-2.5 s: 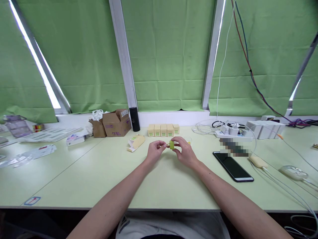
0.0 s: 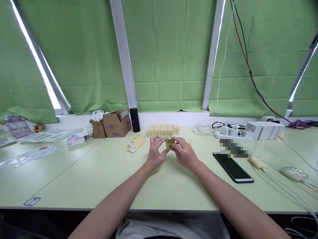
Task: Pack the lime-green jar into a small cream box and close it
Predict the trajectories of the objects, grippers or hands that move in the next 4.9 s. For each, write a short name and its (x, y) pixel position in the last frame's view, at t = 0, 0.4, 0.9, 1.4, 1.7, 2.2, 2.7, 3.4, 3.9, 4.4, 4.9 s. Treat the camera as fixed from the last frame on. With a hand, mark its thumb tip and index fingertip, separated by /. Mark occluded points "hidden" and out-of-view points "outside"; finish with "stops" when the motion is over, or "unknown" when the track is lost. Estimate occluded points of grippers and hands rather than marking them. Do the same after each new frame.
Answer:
left hand: (169, 148)/(169, 140) (168, 148)/(169, 140) (169, 148)/(169, 140) (170, 146)/(168, 140) (166, 144)/(168, 142) (169, 149)/(170, 138) (170, 149)/(173, 141) (166, 146)/(163, 138) stops
right hand: (174, 148)/(169, 147) (175, 148)/(168, 147) (175, 147)/(167, 145) (175, 147)/(171, 142) (176, 145)/(172, 141) (175, 143)/(172, 142) (173, 144)/(171, 146) (179, 144)/(177, 142) (178, 143)/(175, 143) (178, 137)/(177, 138) (178, 141)/(177, 138)

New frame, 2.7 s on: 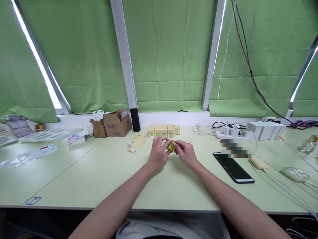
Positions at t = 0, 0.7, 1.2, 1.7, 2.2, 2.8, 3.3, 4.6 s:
lime-green jar cap: (171, 147) (165, 141) (165, 142) (166, 142) (165, 142) (166, 142) (168, 143) (170, 146)
left hand: (170, 149)/(173, 141) (166, 146)/(163, 138) (167, 148)/(163, 139) (168, 148)/(164, 138) (168, 148)/(164, 139) (168, 148)/(165, 139) (167, 150)/(167, 140) (172, 152)/(170, 143)
right hand: (173, 144)/(171, 146) (179, 144)/(177, 142) (178, 143)/(175, 143) (178, 136)/(177, 138) (178, 141)/(177, 138) (175, 143)/(177, 139) (173, 144)/(174, 141) (172, 143)/(171, 146)

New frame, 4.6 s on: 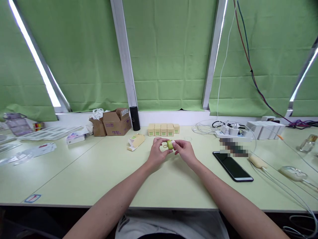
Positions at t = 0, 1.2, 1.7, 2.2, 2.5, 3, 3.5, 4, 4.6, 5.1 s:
left hand: (171, 150)/(169, 142) (171, 144)/(172, 138) (171, 144)/(172, 138) (171, 143)/(171, 138) (172, 142)/(169, 139) (173, 143)/(169, 139) (174, 146)/(171, 138) (173, 144)/(171, 140) stops
right hand: (171, 142)/(171, 145) (173, 147)/(169, 142) (172, 148)/(168, 141) (174, 146)/(168, 142) (173, 146)/(168, 142) (173, 147)/(168, 140) (175, 147)/(169, 141) (173, 147)/(169, 144) (173, 146)/(169, 144) (172, 148)/(170, 137)

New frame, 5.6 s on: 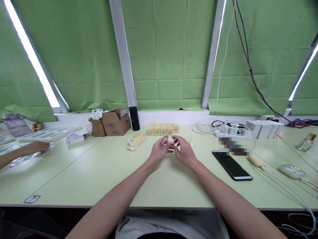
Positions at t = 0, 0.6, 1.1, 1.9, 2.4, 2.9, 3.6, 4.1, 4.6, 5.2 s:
lime-green jar cap: (169, 141) (171, 142) (171, 144) (163, 137) (162, 137) (161, 138) (160, 138) (160, 138) (161, 138) (162, 140)
small white cap insert: (171, 141) (174, 139) (171, 138) (166, 137) (166, 138) (166, 138) (164, 136) (164, 137) (164, 139) (166, 140)
small clear jar with yellow label: (188, 141) (188, 141) (188, 141) (188, 141) (188, 141) (184, 139) (179, 138) (174, 143) (171, 144) (170, 142)
left hand: (171, 142)/(169, 136) (166, 147)/(170, 138) (168, 147)/(173, 140) (166, 141)/(162, 136) (164, 139)/(161, 136) (163, 139)/(161, 136) (161, 137)/(162, 139) (162, 137)/(162, 139) (163, 138)/(162, 139) (166, 140)/(166, 142)
right hand: (174, 145)/(171, 138) (174, 140)/(175, 138) (174, 139)/(174, 140) (182, 141)/(181, 143) (191, 145)/(192, 134) (184, 140)/(186, 138) (181, 136)/(178, 136) (173, 150)/(173, 140) (173, 142)/(175, 139) (173, 141)/(174, 139)

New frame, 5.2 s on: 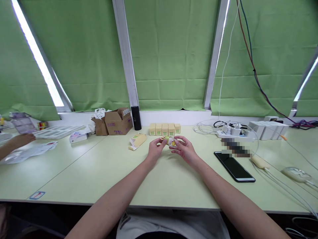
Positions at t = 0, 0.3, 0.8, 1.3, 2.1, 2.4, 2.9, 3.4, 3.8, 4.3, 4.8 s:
lime-green jar cap: (164, 139) (165, 140) (167, 141) (167, 143) (170, 142) (171, 142) (171, 141) (175, 139) (175, 139) (173, 139) (170, 142)
small clear jar with yellow label: (172, 142) (172, 142) (171, 143) (169, 146) (171, 142) (171, 141) (172, 140) (176, 139) (178, 139) (176, 138) (173, 142)
left hand: (168, 139)/(168, 141) (168, 140)/(168, 142) (169, 141)/(169, 142) (169, 141)/(170, 144) (170, 143)/(168, 138) (172, 145)/(169, 138) (171, 144)/(169, 138) (168, 144)/(168, 137) (169, 143)/(169, 138) (169, 143)/(168, 137) (171, 148)/(169, 137)
right hand: (175, 141)/(175, 139) (178, 138)/(175, 139) (175, 142)/(175, 141) (171, 148)/(172, 141) (172, 145)/(174, 138) (172, 145)/(173, 138) (173, 143)/(174, 138) (180, 139)/(178, 136) (181, 138)/(178, 135) (175, 142)/(181, 133) (173, 147)/(177, 134)

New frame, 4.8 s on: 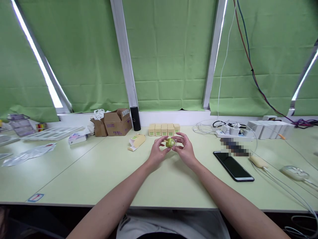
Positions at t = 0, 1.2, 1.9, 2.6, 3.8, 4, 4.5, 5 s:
lime-green jar cap: (169, 143) (169, 150) stops
small clear jar with yellow label: (172, 143) (170, 154) stops
small open cream box: (138, 141) (138, 141) (141, 138) (149, 129) (175, 133) (175, 136) (173, 142) (172, 142)
left hand: (170, 148)/(168, 137) (171, 155)/(170, 147) (140, 138)/(133, 133) (147, 134)/(144, 126) (170, 141)/(168, 130) (171, 143)/(168, 132) (163, 143)/(168, 137) (164, 143)/(167, 136)
right hand: (172, 147)/(176, 135) (180, 145)/(182, 137) (180, 143)/(182, 137) (178, 142)/(178, 137) (178, 140)/(177, 133) (178, 142)/(175, 134) (180, 145)/(179, 132) (182, 144)/(180, 132)

